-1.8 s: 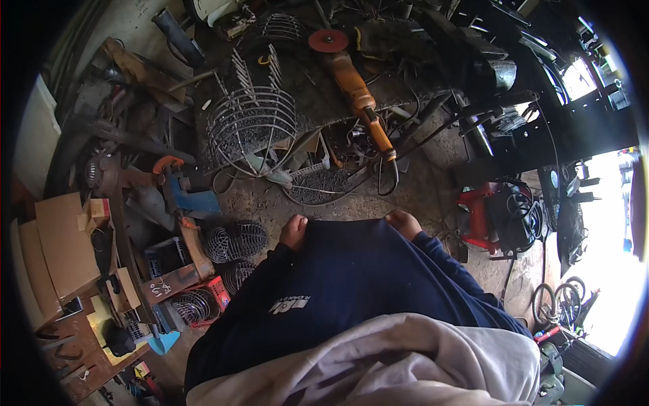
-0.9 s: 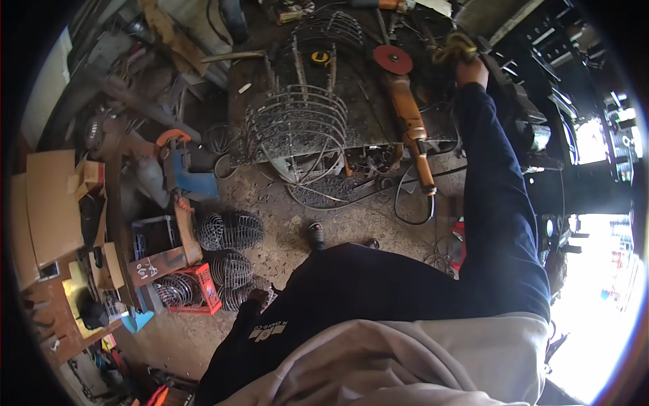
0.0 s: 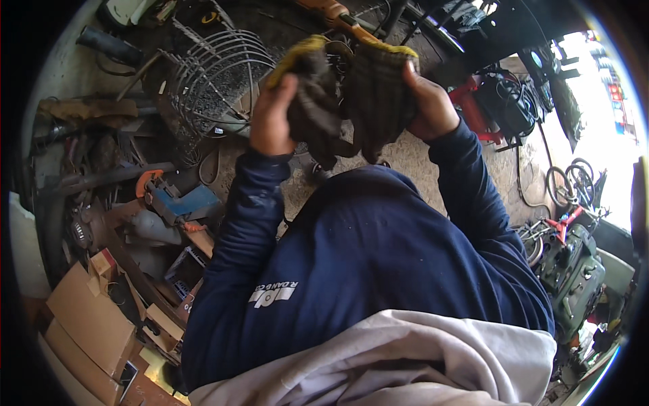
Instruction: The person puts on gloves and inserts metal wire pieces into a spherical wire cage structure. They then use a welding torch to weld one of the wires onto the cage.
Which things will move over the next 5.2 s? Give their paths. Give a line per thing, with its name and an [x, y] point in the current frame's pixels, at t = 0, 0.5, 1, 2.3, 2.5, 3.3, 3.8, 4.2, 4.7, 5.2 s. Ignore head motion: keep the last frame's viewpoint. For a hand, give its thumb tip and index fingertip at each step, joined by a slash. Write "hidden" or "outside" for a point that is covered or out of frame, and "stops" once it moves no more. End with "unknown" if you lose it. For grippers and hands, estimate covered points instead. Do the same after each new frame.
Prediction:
grey knit glove with yellow cuff: [314, 99] [378, 144] [411, 184] [347, 196] [335, 194] [361, 186] [388, 196] [377, 191] [378, 195] [431, 201]
grey knit glove with yellow cuff: [377, 96] [437, 136] [423, 196] [448, 206] [455, 214] [468, 207] [471, 200] [467, 213] [460, 225] [436, 229]
left hand: [289, 78]/[299, 61] [341, 146]/[359, 117] [412, 189]/[397, 144] [320, 184]/[345, 170] [303, 186]/[328, 168] [325, 173]/[355, 158] [360, 184]/[385, 167] [351, 177]/[375, 164] [357, 179]/[374, 168] [439, 184]/[422, 145]
right hand: [407, 63]/[373, 67] [462, 129]/[433, 114] [487, 182]/[453, 161] [467, 195]/[458, 175] [463, 207]/[454, 179] [473, 204]/[465, 189] [492, 187]/[484, 177] [480, 206]/[466, 195] [466, 224]/[451, 216] [442, 217]/[435, 210]

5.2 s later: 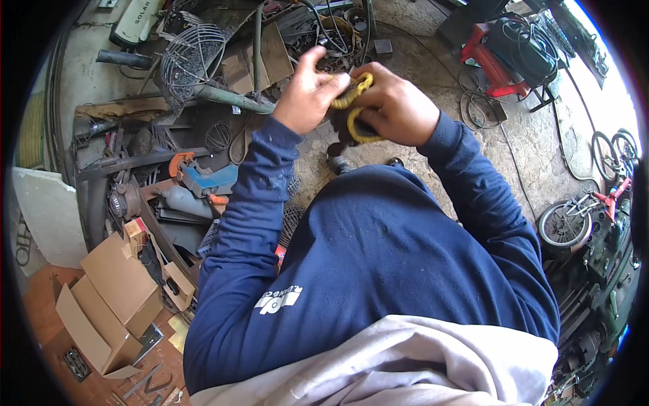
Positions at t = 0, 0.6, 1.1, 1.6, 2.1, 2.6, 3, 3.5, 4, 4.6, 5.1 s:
grey knit glove with yellow cuff: [347, 99] [396, 89] [384, 155] [383, 149] hidden hidden hidden hidden hidden hidden hidden
grey knit glove with yellow cuff: [353, 127] [333, 121] [349, 127] [366, 108] [383, 112] [345, 86] [350, 80] hidden hidden hidden hidden
left hand: [341, 75]/[321, 49] [317, 111]/[320, 101] [345, 119]/[348, 110] [370, 128]/[363, 123] [373, 133]/[377, 125] [357, 59]/[370, 56] [350, 52]/[378, 44] [313, 33]/[339, 27] [375, 147]/[370, 130] [346, 111]/[345, 107] [296, 100]/[305, 101]
right hand: [366, 116]/[348, 106] [407, 78]/[413, 57] [369, 124]/[370, 123] [372, 116]/[366, 112] [356, 148]/[359, 139] [343, 144]/[353, 133] [352, 138]/[361, 130] [353, 142]/[364, 137] [365, 142]/[356, 123] [316, 119]/[315, 112] [284, 128]/[285, 119]

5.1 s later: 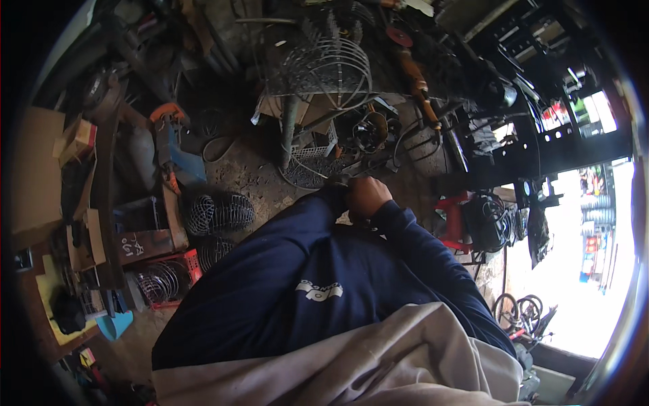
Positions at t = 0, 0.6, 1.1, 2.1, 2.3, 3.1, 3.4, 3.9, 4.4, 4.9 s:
grey knit glove with yellow cuff: hidden [364, 172] [354, 205] [413, 173] hidden hidden hidden hidden hidden hidden
left hand: [366, 184]/[364, 187] [334, 170]/[339, 180] [356, 196]/[359, 198] [429, 224]/[423, 221] [432, 224]/[423, 216] [378, 198]/[372, 191] [386, 194]/[385, 191] [401, 196]/[396, 191] [389, 199]/[384, 187] [404, 190]/[406, 178]
right hand: [352, 202]/[354, 194] [378, 155]/[370, 148] [365, 195]/[363, 187] [383, 170]/[379, 155] [383, 176]/[377, 167] [349, 201]/[348, 189] [349, 198]/[347, 184] [347, 199]/[346, 183] [352, 173]/[348, 162] [395, 127]/[391, 137]

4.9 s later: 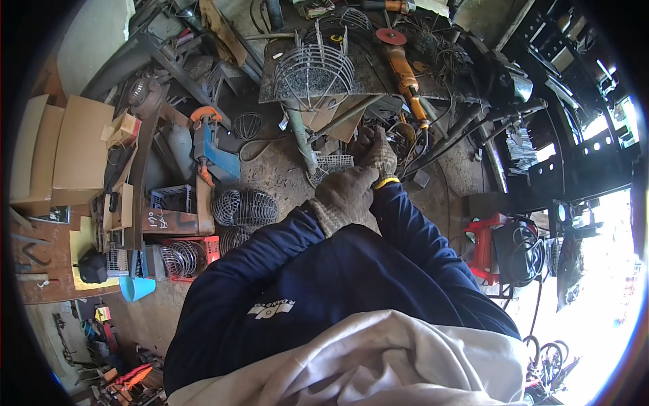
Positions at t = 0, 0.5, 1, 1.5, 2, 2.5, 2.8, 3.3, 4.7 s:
left hand: [368, 190]/[371, 177] [358, 189]/[362, 181] [342, 200]/[337, 195] [347, 200]/[343, 195] [322, 196]/[321, 193] [294, 142]/[300, 142] [273, 110]/[279, 105] [260, 89]/[263, 85] [271, 92]/[273, 87]
right hand: [376, 126]/[370, 137] [380, 140]/[368, 142] [343, 199]/[341, 192] [339, 184]/[342, 176] [348, 187]/[349, 186] [370, 192]/[371, 184] [348, 142]/[351, 147] [348, 122]/[351, 129] [344, 122]/[349, 107]

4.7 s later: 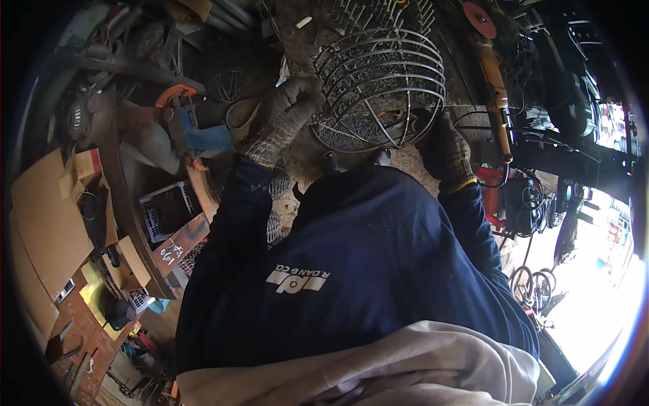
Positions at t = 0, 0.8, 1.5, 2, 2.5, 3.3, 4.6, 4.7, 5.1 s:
left hand: [320, 101]/[318, 87] [306, 96]/[306, 82] [299, 94]/[293, 83] [323, 134]/[314, 126] [344, 113]/[331, 113] [322, 118]/[312, 115] [299, 126]/[290, 123] [298, 127]/[292, 124] [309, 120]/[298, 115]
right hand: [418, 135]/[425, 114] [491, 128]/[504, 121] [504, 128]/[513, 115] [504, 127]/[508, 114] [507, 127]/[514, 116] [526, 110]/[525, 105] [522, 40]/[519, 35] [523, 37]/[520, 30] [530, 34]/[528, 26]

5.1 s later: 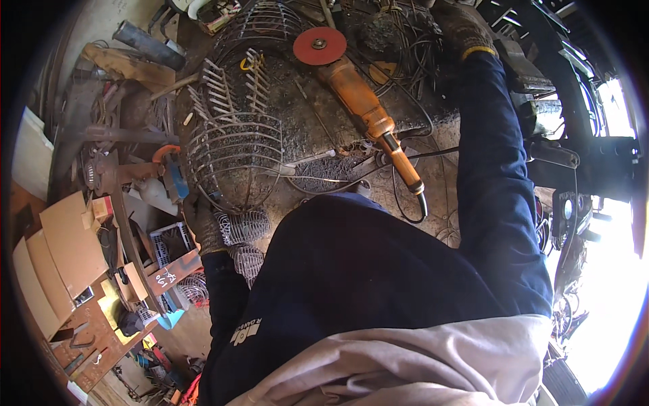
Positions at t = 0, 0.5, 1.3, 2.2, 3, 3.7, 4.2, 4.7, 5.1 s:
curved metal wire piece: hidden hidden hidden [227, 155] [232, 157] [245, 170] [245, 167] [239, 166] [234, 166]
left hand: [202, 194]/[200, 189] [202, 195]/[200, 190] [201, 195]/[199, 190] [237, 204]/[222, 177] [204, 199]/[214, 192] [209, 206]/[215, 198] [210, 198]/[213, 194] [204, 198]/[202, 191] [205, 198]/[198, 186]
right hand: [426, 17]/[425, 7] [415, 9]/outside outside [237, 87]/[229, 65] [285, 161]/[291, 143] [307, 181]/[308, 172] [293, 180]/[295, 168] [287, 182]/[285, 171] [285, 180]/[281, 168]

